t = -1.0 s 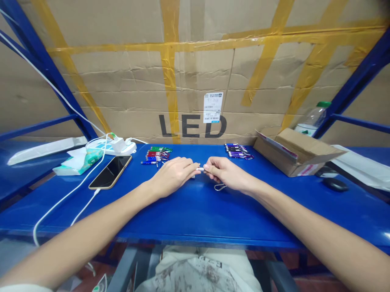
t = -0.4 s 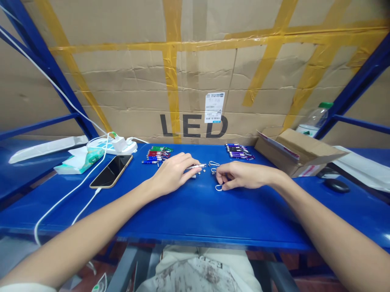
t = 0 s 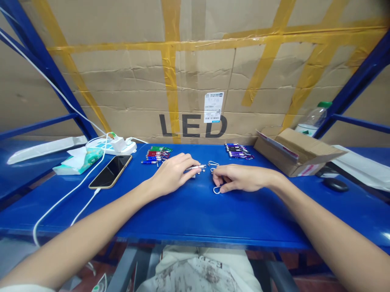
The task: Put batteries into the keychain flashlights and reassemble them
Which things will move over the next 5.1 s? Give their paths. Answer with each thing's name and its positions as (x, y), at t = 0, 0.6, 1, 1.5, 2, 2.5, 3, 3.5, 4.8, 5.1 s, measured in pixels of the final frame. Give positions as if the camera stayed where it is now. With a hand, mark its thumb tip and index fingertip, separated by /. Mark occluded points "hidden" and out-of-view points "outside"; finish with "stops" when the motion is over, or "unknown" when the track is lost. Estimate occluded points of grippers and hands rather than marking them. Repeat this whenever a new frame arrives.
silver carabiner clip: (217, 190) (210, 170) (212, 161) (209, 164) (210, 159) (209, 162) (207, 162) (208, 164) (207, 163) (208, 159)
right hand: (218, 192)/(222, 188) (211, 171)/(212, 174) (214, 158)/(207, 161) (210, 161)/(209, 167) (212, 157)/(213, 163) (211, 160)/(204, 158) (208, 167)/(205, 165) (209, 167)/(204, 165) (209, 167)/(202, 162) (212, 162)/(203, 160)

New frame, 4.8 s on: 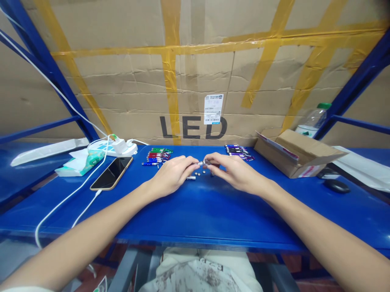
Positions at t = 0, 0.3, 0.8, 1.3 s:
silver keychain flashlight: (199, 164) (193, 162) (193, 165) (196, 183)
silver carabiner clip: (207, 165) (208, 160) (209, 162) (211, 185)
left hand: (197, 165)/(198, 167) (196, 165)/(195, 162) (196, 167)/(195, 165) (198, 184)/(200, 184)
right hand: (208, 168)/(202, 164) (212, 163)/(203, 161) (211, 163)/(201, 161) (215, 183)/(214, 185)

